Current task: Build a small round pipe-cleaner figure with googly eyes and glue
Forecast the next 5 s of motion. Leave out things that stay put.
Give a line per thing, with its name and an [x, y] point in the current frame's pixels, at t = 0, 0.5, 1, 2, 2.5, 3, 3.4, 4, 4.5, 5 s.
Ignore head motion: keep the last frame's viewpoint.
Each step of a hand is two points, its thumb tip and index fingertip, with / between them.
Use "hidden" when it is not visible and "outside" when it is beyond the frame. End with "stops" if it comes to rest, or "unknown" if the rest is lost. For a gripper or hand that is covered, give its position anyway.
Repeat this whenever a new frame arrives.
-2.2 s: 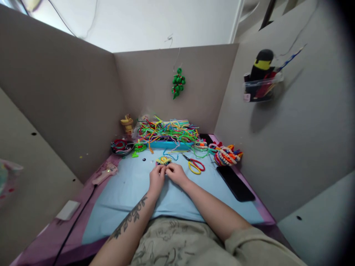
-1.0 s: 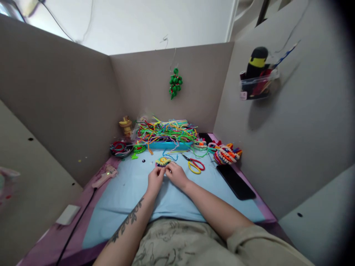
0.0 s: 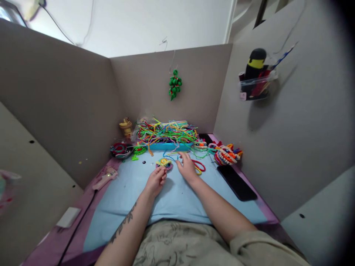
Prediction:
left hand: [166, 169]/[166, 170] [166, 168]/[167, 171] [161, 167]/[159, 164] [167, 170]/[168, 172] stops
right hand: [177, 161]/[177, 154] [170, 166]/[169, 168] [168, 175]/[167, 177] [170, 168]/[167, 169] stops

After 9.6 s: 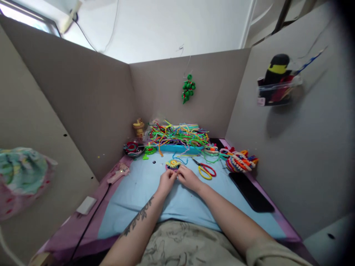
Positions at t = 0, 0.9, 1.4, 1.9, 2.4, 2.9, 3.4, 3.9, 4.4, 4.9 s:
left hand: [176, 173]/[176, 177] [176, 174]/[176, 177] [177, 173]/[178, 177] [174, 171]/[177, 175] [174, 169]/[176, 175] [170, 166]/[170, 173] [169, 166]/[170, 169] [176, 175]/[176, 172] [177, 178]/[179, 174] [124, 172]/[122, 170]
right hand: [179, 175]/[178, 176] [178, 175]/[176, 177] [178, 176]/[178, 178] [177, 174]/[177, 176] [177, 174]/[177, 177] [192, 162]/[192, 167] [186, 166]/[187, 169] [180, 174]/[178, 174] [181, 175]/[178, 176] [187, 171]/[179, 168]

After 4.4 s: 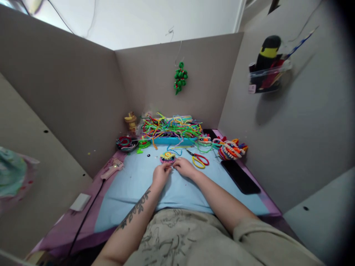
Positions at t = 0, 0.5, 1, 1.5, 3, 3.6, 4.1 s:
pink hot glue gun: [112, 169] [116, 166] [114, 167] [144, 153] [182, 155] [182, 156] hidden
left hand: [171, 169]/[172, 166] [117, 167]/[115, 166] [112, 173]/[110, 170] [143, 165]/[140, 161] [169, 169]/[170, 168] [163, 162]/[164, 163] [163, 163]/[163, 162]
right hand: [175, 166]/[172, 168] [181, 163]/[173, 159] [178, 167]/[172, 169] [164, 173]/[160, 163] [179, 158]/[180, 163] [178, 161]/[178, 163] unknown

